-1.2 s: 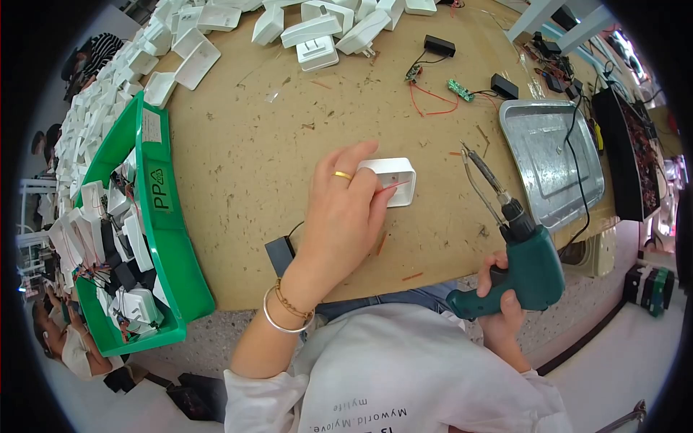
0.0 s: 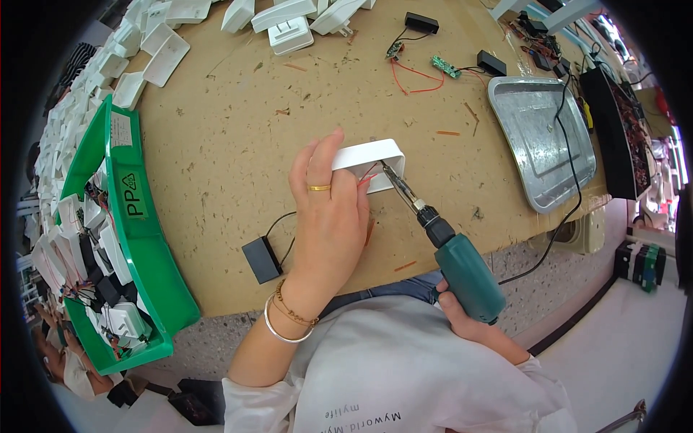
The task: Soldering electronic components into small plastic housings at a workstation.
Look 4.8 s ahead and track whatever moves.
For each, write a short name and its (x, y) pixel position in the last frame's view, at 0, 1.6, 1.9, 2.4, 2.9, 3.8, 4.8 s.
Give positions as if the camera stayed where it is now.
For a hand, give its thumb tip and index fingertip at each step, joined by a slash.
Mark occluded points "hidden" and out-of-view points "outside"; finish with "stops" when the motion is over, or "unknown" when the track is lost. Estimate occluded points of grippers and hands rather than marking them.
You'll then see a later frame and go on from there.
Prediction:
green soldering gun: (466, 271) (474, 274) (504, 291) (503, 286) (494, 291) (459, 260) (465, 256)
right hand: (437, 295)/(441, 283) (438, 296)/(442, 286) (458, 312)/(457, 286) (463, 317)/(467, 268) (453, 309)/(453, 295) (425, 287)/(432, 269) (429, 283)/(437, 266)

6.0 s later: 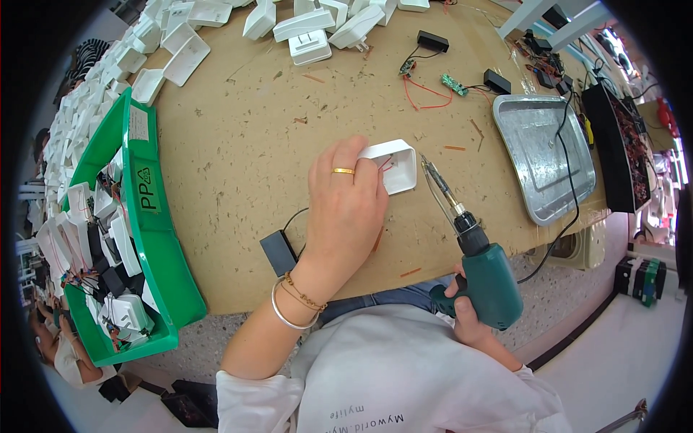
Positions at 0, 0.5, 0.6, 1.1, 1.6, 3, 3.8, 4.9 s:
green soldering gun: (491, 280) (509, 249) (512, 242) (496, 234) (496, 241) (522, 225) (525, 215) (512, 260)
white plastic housing: (380, 169) (296, 145) (133, 158) (54, 270) hidden hidden hidden hidden
black capacitor with wired circuit board: (279, 252) (278, 257) (189, 257) hidden hidden hidden hidden hidden
white plastic housing: (186, 61) (186, 61) (186, 61) (186, 61) (202, 49) (351, 159) (351, 159) (394, 168)
black capacitor with wired circuit board: (432, 41) (432, 41) (432, 41) (432, 41) (432, 41) (365, 48) hidden (280, 189)
left hand: (376, 181)/(371, 172) (295, 191)/(244, 136) (155, 197)/(108, 173) unknown
right hand: (456, 304)/(452, 266) (479, 274)/(477, 245) (484, 263)/(481, 235) (476, 257)/(474, 232) (469, 264)/(466, 242) (507, 253)/(491, 225) (508, 242)/(497, 218) (491, 291)/(484, 250)

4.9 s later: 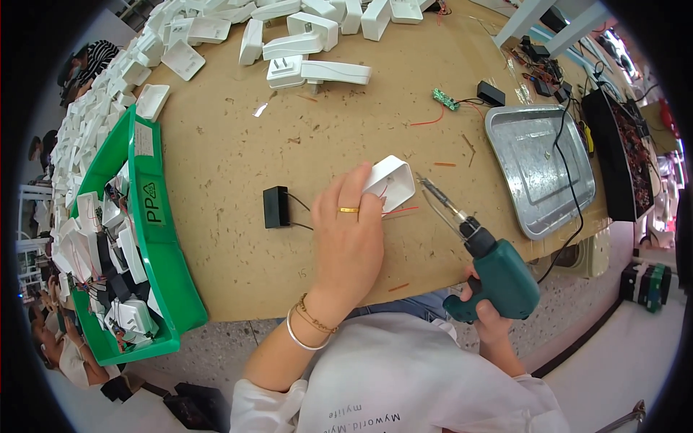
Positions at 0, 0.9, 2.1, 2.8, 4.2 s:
green soldering gun: (504, 275) (523, 269) (489, 284) (489, 287) (483, 293)
white plastic housing: (386, 186) (387, 186) (393, 194) stops
right hand: (480, 307)/(477, 265) (505, 303)/(488, 266) (458, 310)/(468, 277) (458, 311)/(467, 282) (454, 313)/(457, 304)

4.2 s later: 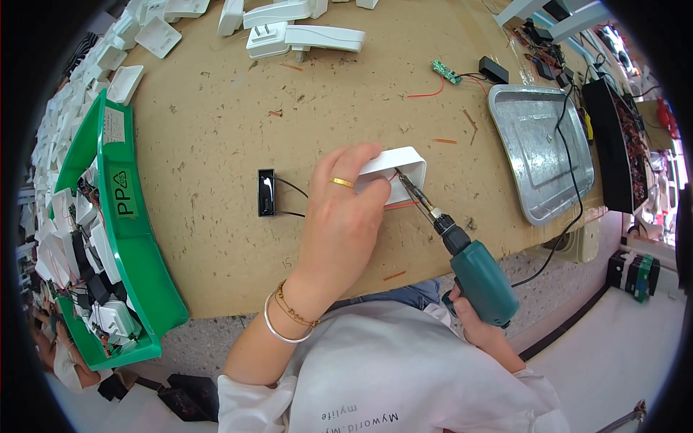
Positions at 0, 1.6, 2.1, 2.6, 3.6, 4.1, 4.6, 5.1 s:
green soldering gun: (481, 279) (482, 283) (481, 284) (482, 284) (481, 284) (484, 284) (486, 285) (491, 294)

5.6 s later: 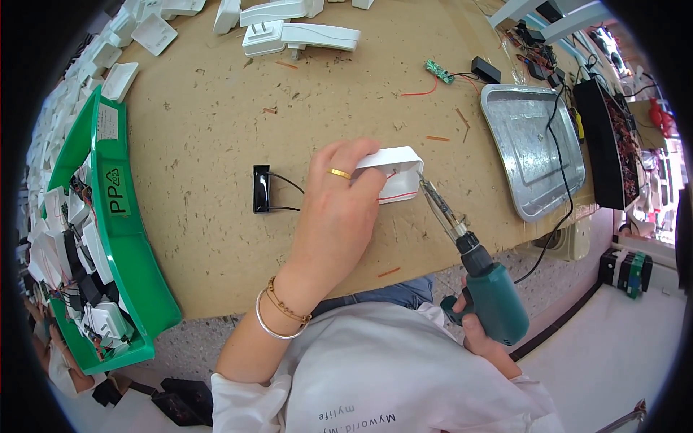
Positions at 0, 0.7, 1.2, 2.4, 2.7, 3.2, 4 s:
green soldering gun: (496, 299) (504, 300) (495, 305) (485, 294) (484, 289) stops
white plastic housing: (387, 175) (376, 180) (378, 172) (397, 166) (399, 169) stops
black capacitor with wired circuit board: (261, 188) (263, 189) (263, 188) (279, 189) stops
left hand: (374, 190)/(381, 183) (372, 211)/(367, 204) (366, 188)/(361, 193) (394, 184)/(384, 180) (393, 188)/(383, 183) stops
right hand: (459, 315)/(464, 286) (468, 315)/(470, 293) (461, 319)/(464, 293) (449, 309)/(455, 284) (445, 307)/(451, 285) (447, 303)/(450, 288) (449, 303)/(454, 283)

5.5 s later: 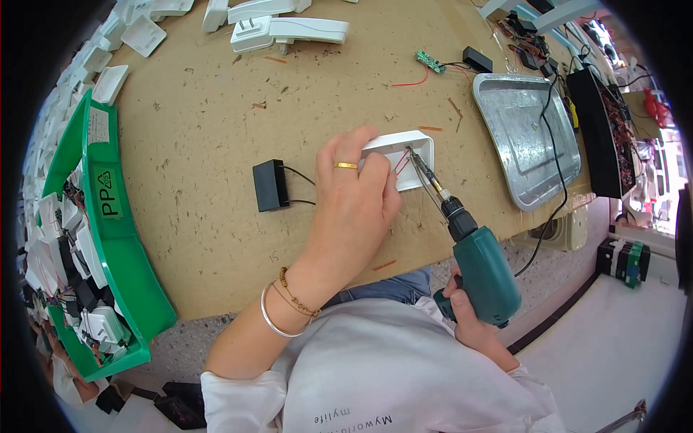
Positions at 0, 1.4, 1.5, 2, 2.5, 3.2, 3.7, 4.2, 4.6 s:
green soldering gun: (485, 271) (499, 284) (505, 288) (539, 247) (509, 181) (510, 175) (509, 177) (527, 183) (512, 183)
white plastic housing: (251, 35) (251, 35) (251, 35) (251, 35) (251, 35) (251, 35) outside (348, 107) (332, 147)
right hand: (451, 294)/(454, 265) (462, 308)/(457, 273) (465, 310)/(460, 273) (513, 270)/(504, 235) (513, 213)/(478, 188) (515, 202)/(480, 177) (514, 209)/(475, 182) (524, 213)/(489, 180) (511, 213)/(474, 180)

